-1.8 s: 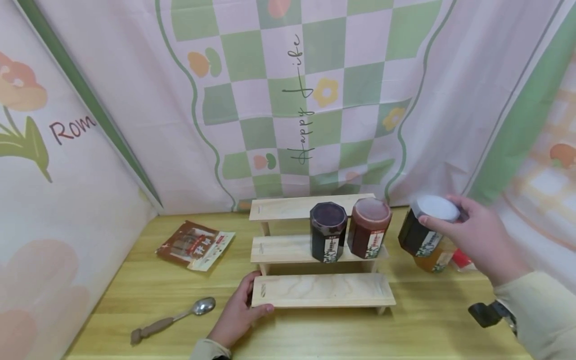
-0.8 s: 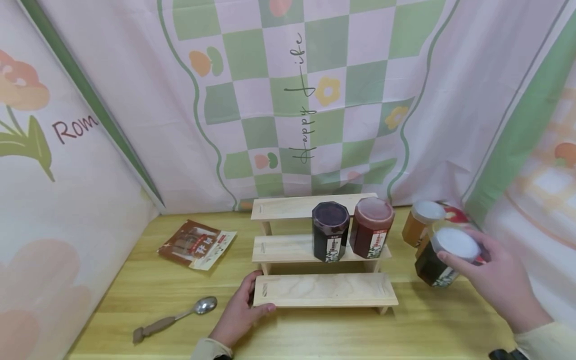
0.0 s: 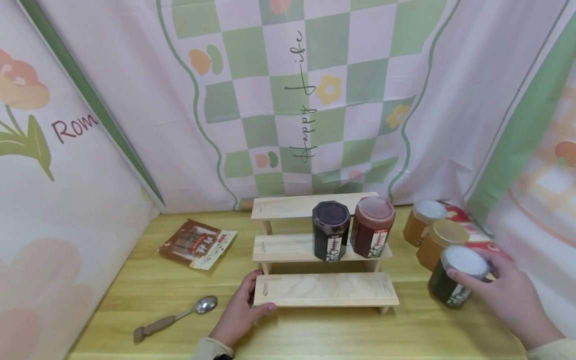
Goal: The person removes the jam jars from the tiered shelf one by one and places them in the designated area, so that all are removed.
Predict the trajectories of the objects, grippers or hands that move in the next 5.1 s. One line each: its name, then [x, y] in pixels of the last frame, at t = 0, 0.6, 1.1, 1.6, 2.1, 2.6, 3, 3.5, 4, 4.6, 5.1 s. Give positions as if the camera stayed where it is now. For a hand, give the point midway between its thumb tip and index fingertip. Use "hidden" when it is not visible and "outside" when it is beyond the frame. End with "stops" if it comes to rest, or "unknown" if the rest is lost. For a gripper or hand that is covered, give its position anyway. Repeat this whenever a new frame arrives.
right hand: [470, 262] [482, 264] [485, 261] [489, 258] [502, 260] [506, 255] [472, 230] [442, 217] [415, 215] [393, 226] [382, 231]

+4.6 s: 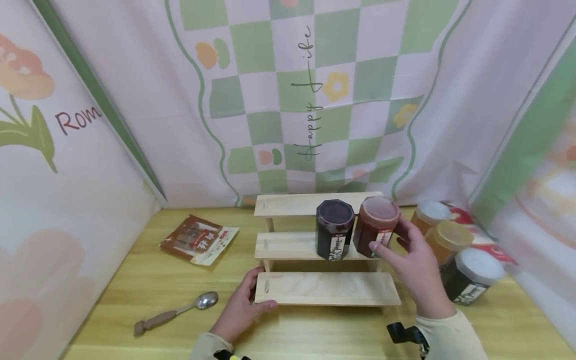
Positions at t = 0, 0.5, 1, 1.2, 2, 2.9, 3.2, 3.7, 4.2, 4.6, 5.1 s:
red jam jar: [375, 227] [376, 227] [376, 226] [376, 226] [387, 230] [416, 229] [420, 230] [420, 232] [416, 235] [412, 238] [406, 243]
right hand: [397, 227] [385, 231] [383, 234] [383, 234] [393, 233] [419, 227] [422, 228] [425, 228] [424, 233] [421, 238] [414, 247]

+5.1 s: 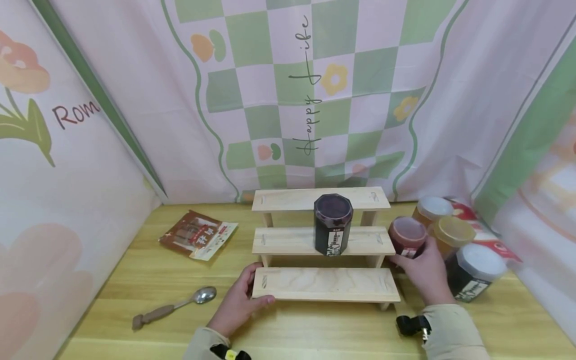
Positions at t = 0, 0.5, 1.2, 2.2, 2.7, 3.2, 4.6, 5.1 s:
red jam jar: [407, 239] [406, 242] [403, 233] [400, 225] [399, 222] stops
right hand: [415, 243] [413, 245] [413, 241] [413, 233] [413, 235] [413, 235] [416, 232] [418, 227]

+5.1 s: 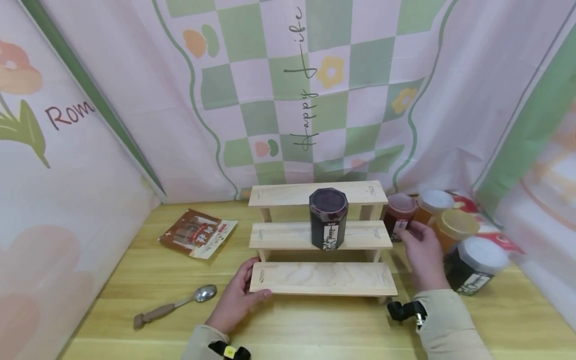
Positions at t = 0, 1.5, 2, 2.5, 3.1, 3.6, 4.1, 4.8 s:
dark purple jam jar: [328, 219] [328, 219] [334, 220] [334, 220] [337, 224] [343, 229] [350, 230] [368, 230]
right hand: [419, 222] [364, 225] [347, 229] [346, 229] [346, 234] [352, 239] [360, 237] [376, 234]

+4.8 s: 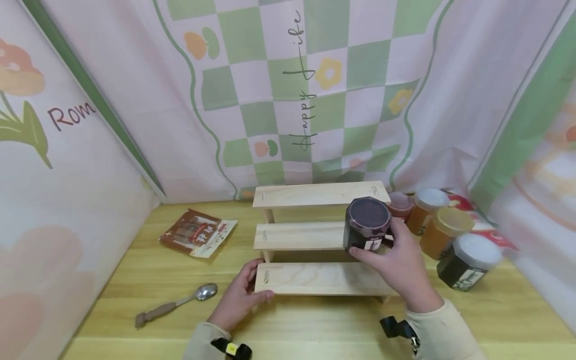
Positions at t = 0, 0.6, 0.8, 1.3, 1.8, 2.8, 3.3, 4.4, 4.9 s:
dark purple jam jar: [366, 228] [394, 234] [405, 234] [426, 236] [434, 241] [425, 263] [421, 268] [416, 255] [411, 250]
right hand: [374, 232] [402, 238] [411, 236] [431, 239] [440, 244] [433, 265] [433, 268] [429, 256] [426, 254]

